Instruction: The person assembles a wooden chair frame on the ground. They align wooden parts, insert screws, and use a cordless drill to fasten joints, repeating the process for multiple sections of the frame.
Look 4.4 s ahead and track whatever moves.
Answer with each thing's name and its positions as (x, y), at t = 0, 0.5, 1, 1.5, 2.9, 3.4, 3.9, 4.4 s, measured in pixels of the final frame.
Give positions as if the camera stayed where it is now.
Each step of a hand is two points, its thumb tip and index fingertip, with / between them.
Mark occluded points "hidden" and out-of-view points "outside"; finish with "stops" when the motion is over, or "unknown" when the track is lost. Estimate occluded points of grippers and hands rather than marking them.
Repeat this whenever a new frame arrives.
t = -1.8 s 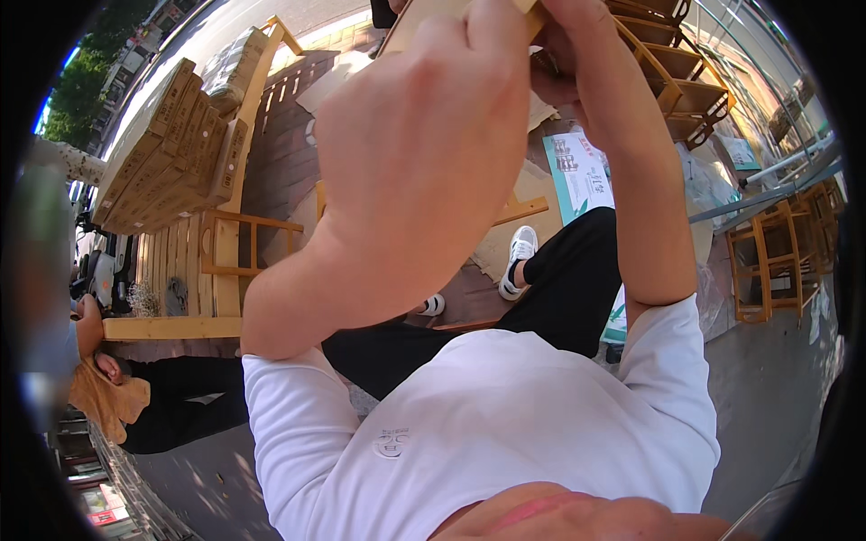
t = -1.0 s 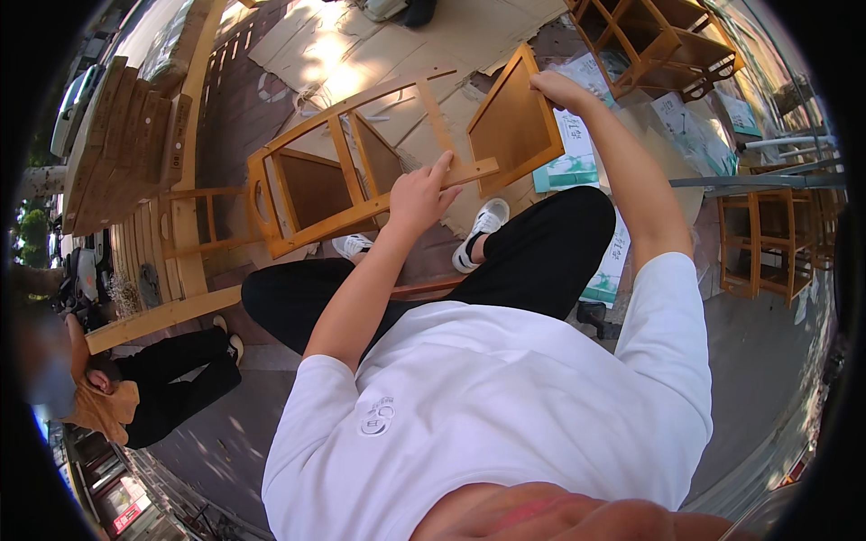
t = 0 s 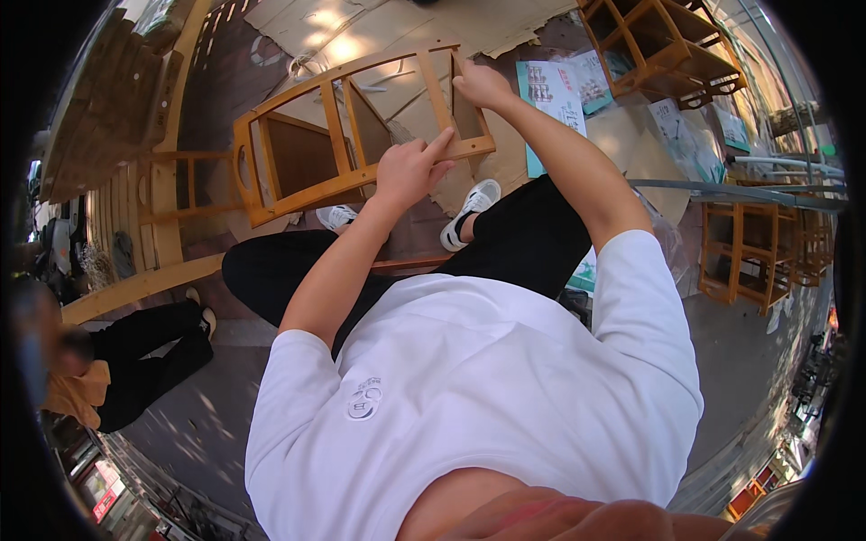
wooden shelf panel: (467, 111) (460, 107) (461, 108) (461, 94) (455, 90) stops
small dark screw: hidden hidden hidden hidden (519, 149) (479, 138) (476, 138) (472, 139)
left hand: (450, 164)/(453, 130) (450, 164)/(452, 130) (452, 165)/(454, 130) (477, 148)/(475, 136) (474, 155)/(477, 133) (475, 152)/(478, 130) stops
right hand: (459, 79)/(470, 75) (451, 84)/(461, 81) (447, 78)/(460, 76) (457, 75)/(464, 77) (520, 141)/(513, 135) (487, 139)/(484, 132) (482, 138)/(480, 131) (483, 144)/(477, 140)

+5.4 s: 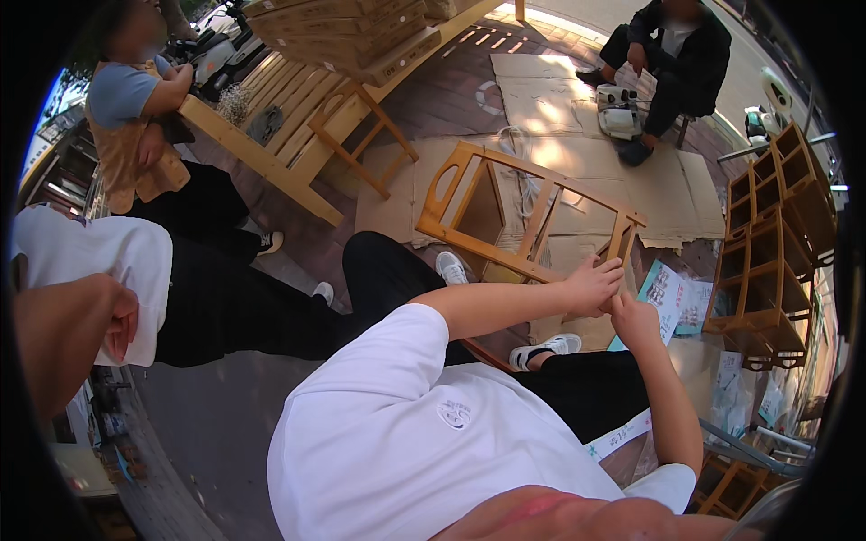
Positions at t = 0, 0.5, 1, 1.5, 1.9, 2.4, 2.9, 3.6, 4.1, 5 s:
wooden side frame with attached shelves: (521, 219) (521, 222) (534, 237) (525, 241) (526, 245) (527, 248) (526, 249) (523, 249) (530, 244) (509, 226)
wooden shelf panel: (625, 250) (621, 251) (614, 266) (603, 271) (606, 277) (607, 277) (606, 276) (609, 276) (612, 272) (592, 262)
small dark screw: hidden (647, 293) (671, 290) (645, 219) (637, 211) (637, 211) (635, 204) (634, 208) (633, 207) (636, 217)
left hand: (597, 310)/(618, 278) (595, 312)/(617, 279) (633, 211)/(635, 201) (631, 210)/(632, 220) (630, 213)/(630, 220) (631, 212)/(632, 220) (628, 212)/(630, 219) (629, 224)/(633, 219) (632, 224)/(629, 218) (631, 217)/(624, 206)
right hand: (617, 311)/(621, 308) (641, 297)/(639, 292) (663, 296)/(673, 281) (647, 220)/(649, 212) (639, 214)/(640, 210) (639, 218)/(640, 212) (636, 218)/(639, 215) (641, 222)/(640, 217) (637, 216)/(641, 216) (718, 439)/(711, 436)

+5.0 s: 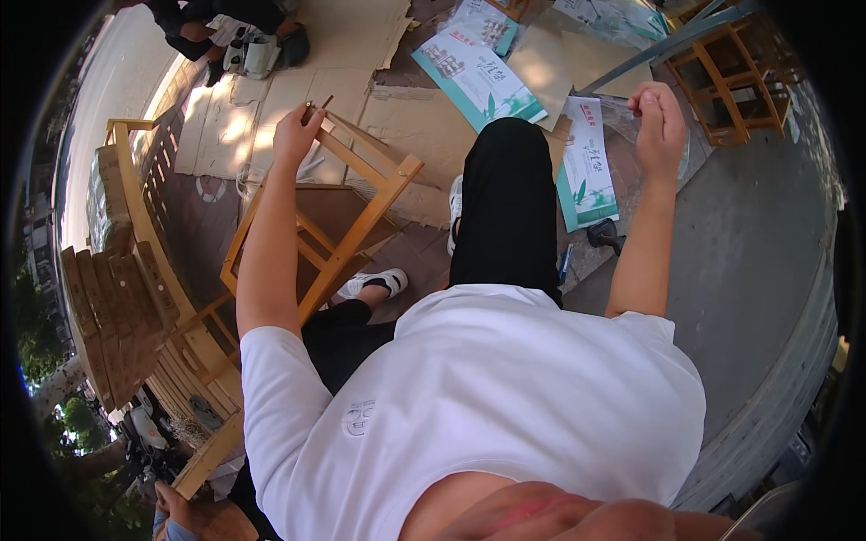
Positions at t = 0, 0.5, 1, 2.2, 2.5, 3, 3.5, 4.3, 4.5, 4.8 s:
wooden side frame with attached shelves: (318, 230) (312, 223) (312, 223) (323, 201) stops
wooden shelf panel: (372, 156) (375, 155) (375, 155) (375, 124) stops
black cordless drill: (605, 235) (605, 235) (623, 222) (466, 112) (466, 111) (465, 101) (403, 115) (430, 116) (430, 115) (405, 82)
left hand: (323, 111)/(313, 113) (278, 135)/(265, 122) (308, 264)/(301, 253) (415, 177)/(401, 161) stops
right hand: (646, 94)/(636, 100) (588, 299)/(610, 304) (630, 212)/(631, 213) (481, 141)/(489, 129) (483, 139)/(487, 127) (485, 130)/(488, 117) (445, 105)/(426, 96) (470, 135)/(459, 121) (472, 134)/(460, 122) (442, 99)/(417, 81)

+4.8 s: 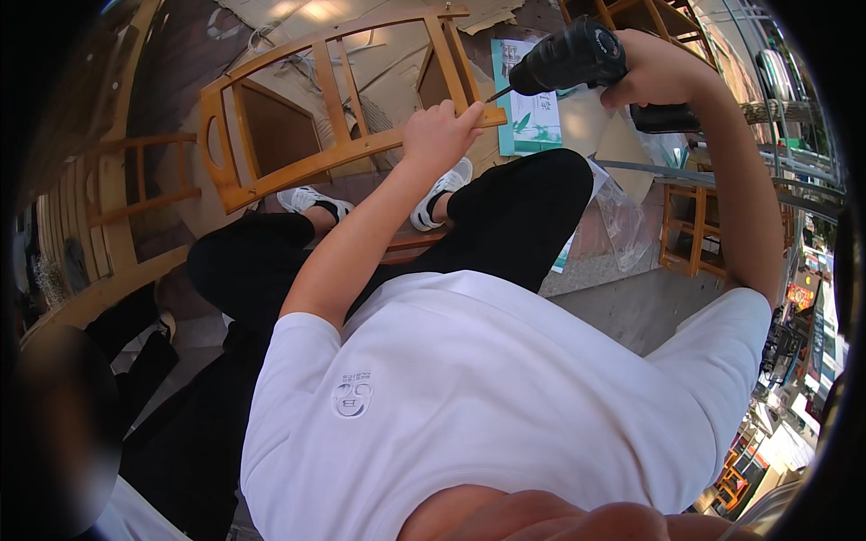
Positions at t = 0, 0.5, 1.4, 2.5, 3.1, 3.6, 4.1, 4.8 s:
wooden shelf panel: (447, 70) (443, 72) (444, 73) (443, 71) (416, 79) (429, 84) (417, 82) (416, 84)
black cordless drill: (589, 65) outside outside outside outside outside outside outside
left hand: (477, 130)/(479, 107) (481, 135)/(483, 110) (483, 136)/(485, 110) (482, 133)/(483, 106) (449, 141)/(451, 99) (228, 109)/(243, 113) (227, 113)/(240, 120) (226, 113)/(240, 120)
right hand: (610, 100)/(595, 72) outside outside outside outside (256, 7)/outside (255, 12)/(259, 4) (252, 1)/outside

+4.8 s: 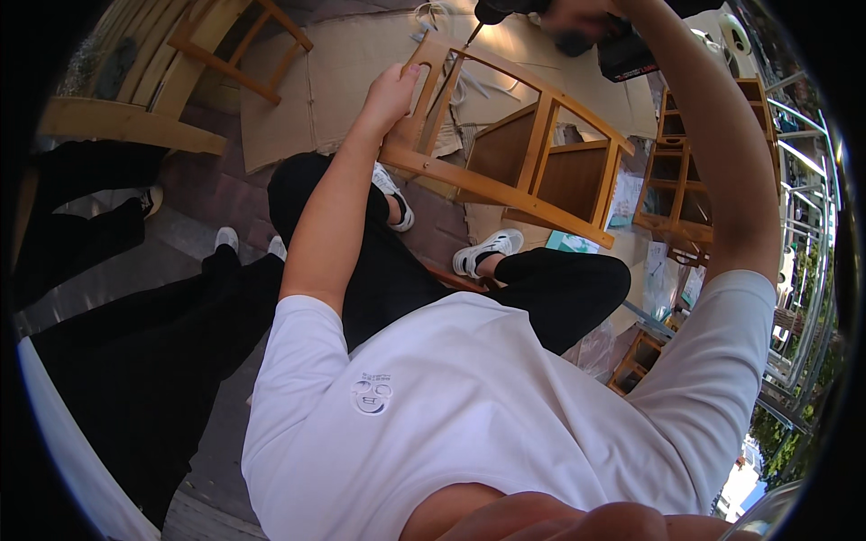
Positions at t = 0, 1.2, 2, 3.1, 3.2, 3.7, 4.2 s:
wooden side frame with attached shelves: (511, 146) (514, 150) (508, 136) (509, 151) (507, 150) (512, 155) (520, 164)
wooden shelf panel: (579, 183) (584, 185) (558, 203) (575, 198) (574, 196) (583, 192) (579, 185)
black cordless drill: (568, 16) (607, 23) (551, 159) (505, 139) (501, 140) (497, 131) (495, 128)
left hand: (418, 65)/(417, 81) (435, 58)/(429, 73) (435, 59)/(431, 70) (438, 59)/(434, 70) (435, 58)/(430, 66) stops
right hand: (565, 28)/(579, 31) (595, 35)/(598, 32) (556, 189)/(553, 168) (551, 151)/(535, 128) (546, 144)/(530, 125) (540, 139)/(533, 123) (545, 121)/(515, 98)

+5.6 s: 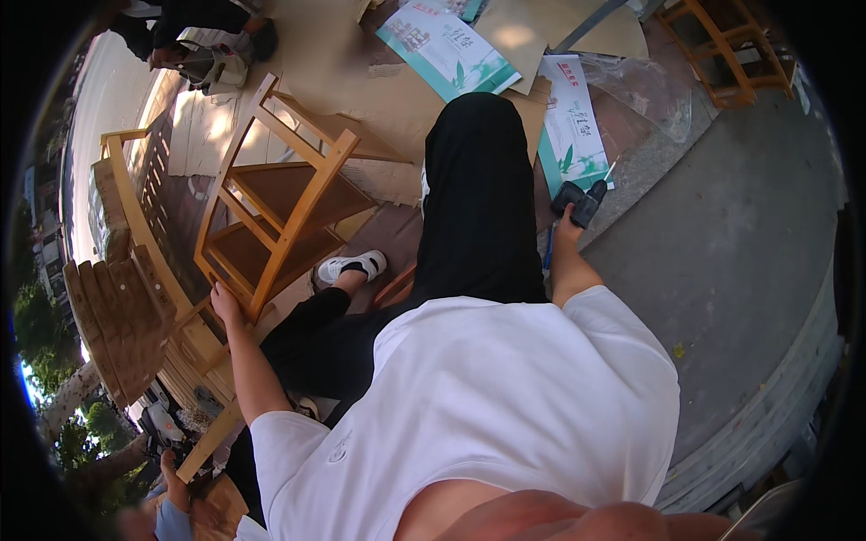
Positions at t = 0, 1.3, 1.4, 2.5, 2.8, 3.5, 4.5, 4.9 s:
wooden side frame with attached shelves: (277, 216) (229, 276) (237, 276) (306, 174) (305, 174) (306, 200) stops
wooden shelf panel: (336, 133) (135, 221) (148, 219) (304, 82) (308, 91) (272, 167) stops
ladder-like wooden side frame: (203, 338) (203, 338) (203, 338) (203, 338) (203, 338) (198, 340) (93, 439) (179, 264)
left hand: (215, 279)/(217, 281) (166, 362)/(132, 353) (181, 367)/(145, 356) (314, 226)/(314, 225) (319, 239)/(319, 234) (189, 353)/(185, 357) (120, 413)/(119, 413) (189, 303)/(185, 299)
right hand: (568, 200)/(577, 202) (308, 142)/(301, 155) (312, 144)/(302, 157) (356, 95)/(363, 84) (361, 107)/(369, 96) (415, 138)/(428, 123) (99, 223)/(128, 236) (262, 184)/(261, 173)

